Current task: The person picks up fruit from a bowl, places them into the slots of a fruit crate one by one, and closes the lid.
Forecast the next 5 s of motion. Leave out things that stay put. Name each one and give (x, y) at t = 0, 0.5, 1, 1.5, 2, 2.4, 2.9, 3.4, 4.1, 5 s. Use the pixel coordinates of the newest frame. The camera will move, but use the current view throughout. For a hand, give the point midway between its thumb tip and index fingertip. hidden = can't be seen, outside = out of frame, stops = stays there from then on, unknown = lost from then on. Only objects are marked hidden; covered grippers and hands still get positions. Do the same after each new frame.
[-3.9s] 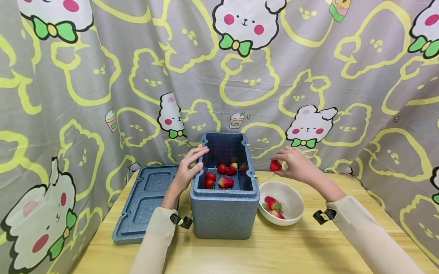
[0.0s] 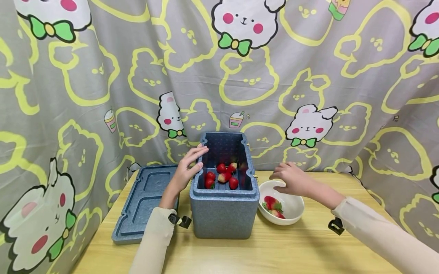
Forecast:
long red strawberry: (272, 202) (272, 202) (272, 202) (271, 201) (271, 197) (270, 196) (272, 185) (275, 169) (263, 144) (230, 152)
right hand: (274, 186) (272, 199) (273, 204) (274, 206) (273, 204) (272, 200) (275, 190) (277, 172) (264, 147) (232, 156)

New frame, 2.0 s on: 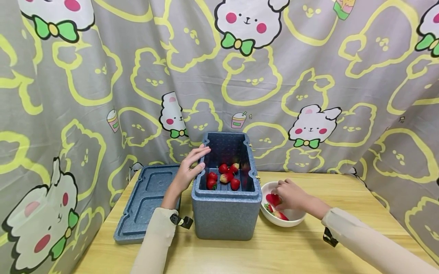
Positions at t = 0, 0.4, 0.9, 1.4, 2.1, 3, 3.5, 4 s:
long red strawberry: (273, 199) (273, 197) (274, 186) (277, 170) (266, 145) (233, 153) (228, 159) (224, 165)
right hand: (276, 205) (274, 201) (277, 191) (279, 173) (267, 147) (235, 156) (229, 162) (230, 159)

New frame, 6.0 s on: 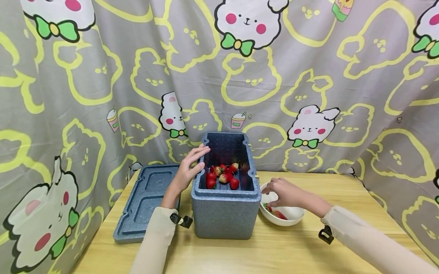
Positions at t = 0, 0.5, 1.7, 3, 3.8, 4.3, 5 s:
small leafy strawberry: (268, 207) (268, 206) (274, 189) (260, 142) (235, 148) hidden hidden
right hand: (266, 202) (267, 207) (274, 193) (260, 145) (235, 150) (232, 154) (240, 155)

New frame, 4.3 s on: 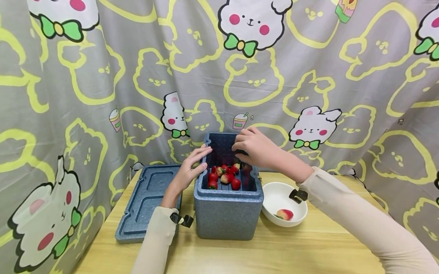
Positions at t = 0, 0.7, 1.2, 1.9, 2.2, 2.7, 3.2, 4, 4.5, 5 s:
red strawberry with pale top: (285, 215) (285, 215) (285, 215) (285, 215) (285, 215) (282, 211) (280, 203) (276, 195) (276, 184) (274, 163)
right hand: (235, 155) (243, 156) (264, 163) (278, 197) (281, 209) (282, 212) (281, 208) (275, 198) (274, 186) (273, 165)

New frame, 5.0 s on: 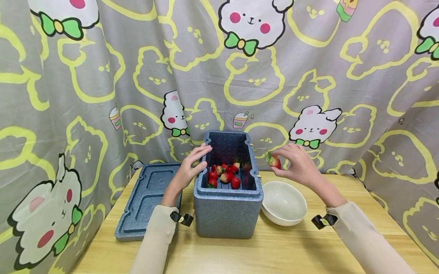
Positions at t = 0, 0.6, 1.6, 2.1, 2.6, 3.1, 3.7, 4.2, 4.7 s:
red strawberry with pale top: (274, 162) (262, 142) (235, 149) (228, 157) (224, 186) stops
left hand: (209, 155) (209, 156) (208, 156) (208, 155) (209, 155) (209, 155) (208, 156) (202, 150) (163, 144)
right hand: (273, 164) (261, 144) (232, 152) (229, 156) (230, 156) (229, 156) (234, 151) (243, 141) (213, 142)

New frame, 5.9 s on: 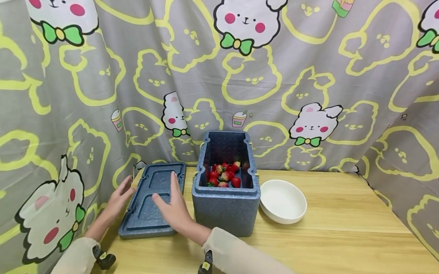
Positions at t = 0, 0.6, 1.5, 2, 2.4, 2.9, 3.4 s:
blue-gray foam crate lid: (154, 198) (154, 198) (155, 195) (153, 178) (151, 162) (153, 139) (189, 125)
left hand: (130, 182) (137, 192) (137, 195) (131, 181) (126, 166) (126, 144) (164, 130)
right hand: (163, 181) (175, 199) (174, 206) (173, 190) (171, 174) (178, 155) (215, 142)

